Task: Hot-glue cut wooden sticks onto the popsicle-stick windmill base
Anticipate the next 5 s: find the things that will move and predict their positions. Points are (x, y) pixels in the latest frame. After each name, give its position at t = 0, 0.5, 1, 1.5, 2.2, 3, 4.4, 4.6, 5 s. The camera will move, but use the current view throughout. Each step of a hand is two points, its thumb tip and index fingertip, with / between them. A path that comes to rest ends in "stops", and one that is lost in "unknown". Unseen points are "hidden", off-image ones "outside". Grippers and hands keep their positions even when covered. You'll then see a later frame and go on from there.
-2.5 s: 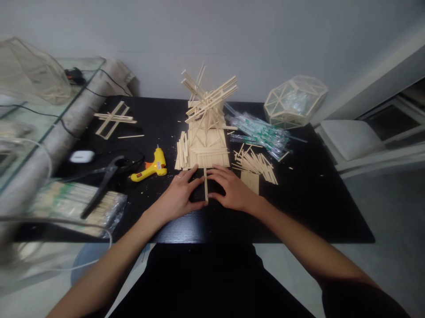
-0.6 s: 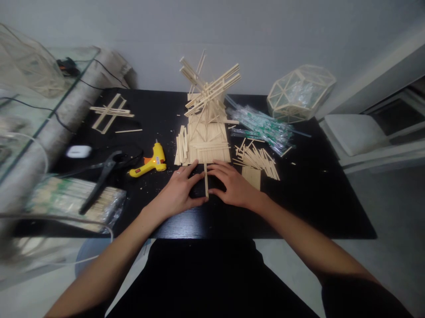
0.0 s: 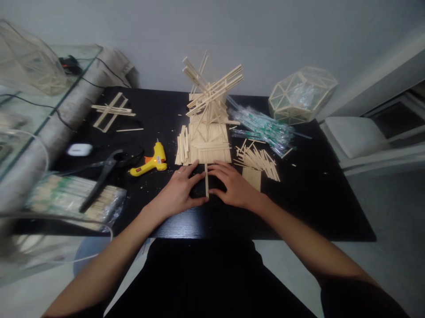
yellow hot glue gun: (155, 162) (155, 162) (155, 162) (155, 162) (155, 162) (153, 159) (180, 173) stops
left hand: (205, 197)/(205, 176) (204, 197)/(206, 176) (204, 197)/(205, 175) (204, 198)/(205, 175) (174, 173)/(175, 166) (152, 168)/(149, 158) (187, 179)/(177, 184) (187, 178)/(178, 183) (188, 176)/(181, 180)
right hand: (210, 190)/(203, 175) (210, 190)/(204, 176) (210, 190)/(204, 174) (210, 190)/(203, 175) (210, 190)/(204, 183) (208, 192)/(203, 191) stops

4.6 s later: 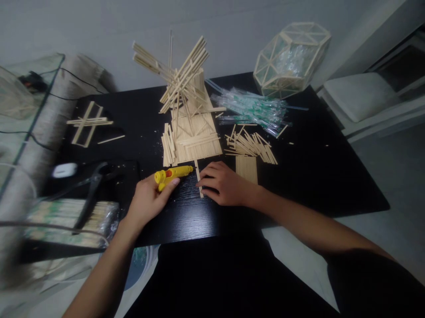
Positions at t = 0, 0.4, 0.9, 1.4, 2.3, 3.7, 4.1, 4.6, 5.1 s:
yellow hot glue gun: (169, 175) (171, 172) (172, 172) (171, 178) (167, 164) (168, 165) (168, 170) (165, 165) (166, 169)
left hand: (178, 180)/(170, 186) (178, 177)/(173, 182) (179, 177)/(170, 183) (179, 184)/(171, 189) (174, 165)/(167, 180) (176, 165)/(170, 181) (177, 171)/(169, 188) (175, 164)/(167, 182) (174, 169)/(167, 187)

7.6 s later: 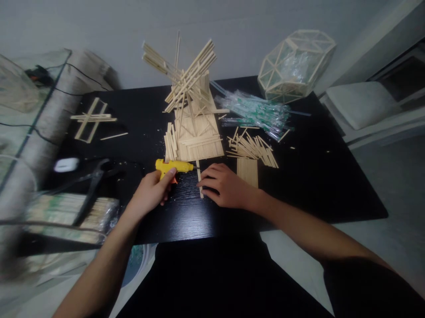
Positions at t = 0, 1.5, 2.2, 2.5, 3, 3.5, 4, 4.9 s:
yellow hot glue gun: (170, 168) (133, 161) (142, 164) stops
left hand: (177, 169)/(171, 184) (137, 170)/(132, 157) (182, 189)/(181, 178) (202, 201)/(198, 178) (203, 197)/(201, 169) (200, 197)/(199, 168) (201, 196)/(201, 170) (200, 196)/(202, 170)
right hand: (203, 189)/(198, 188) (203, 189)/(198, 188) (209, 173)/(204, 173) (207, 178)/(200, 173) (206, 186)/(199, 170) (204, 193)/(198, 168) (204, 194)/(197, 166) (206, 191)/(197, 165)

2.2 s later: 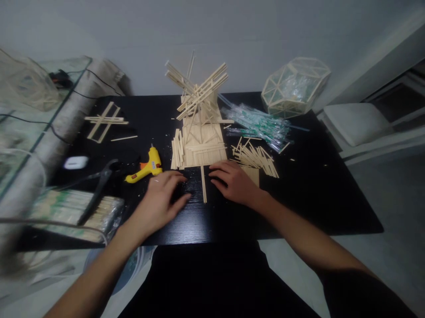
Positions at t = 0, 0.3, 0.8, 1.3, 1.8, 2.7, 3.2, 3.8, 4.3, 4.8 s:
left hand: (186, 193)/(185, 182) (204, 206)/(202, 183) (206, 202)/(205, 175) stops
right hand: (212, 179)/(208, 179) (210, 184)/(204, 178) (208, 191)/(203, 176) (207, 198)/(202, 174) stops

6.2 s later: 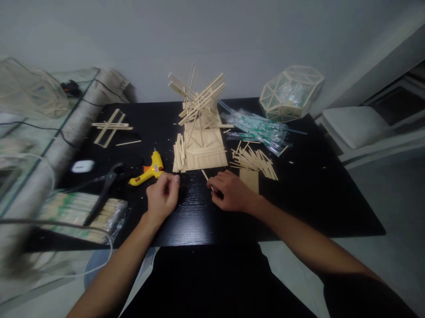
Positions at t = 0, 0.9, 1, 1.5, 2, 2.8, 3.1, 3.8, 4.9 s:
narrow strip of joined wooden sticks: (209, 181) (192, 183) (193, 183) (195, 188) (197, 189) (196, 183) (197, 183) (198, 188) (199, 188)
left hand: (177, 178)/(175, 187) (194, 181)/(193, 180) (196, 183)/(194, 181) (199, 192)/(199, 187) (200, 192)/(198, 189) (189, 178)/(187, 182) (191, 179)/(190, 179) (196, 185)/(193, 188) (199, 189)/(199, 190)
right hand: (214, 192)/(210, 191) (207, 186)/(206, 188) (206, 186)/(206, 187) (203, 194)/(202, 191) (202, 193)/(203, 193) (205, 188)/(207, 188) (205, 189)/(207, 189) (202, 192)/(203, 192) (203, 193)/(203, 195)

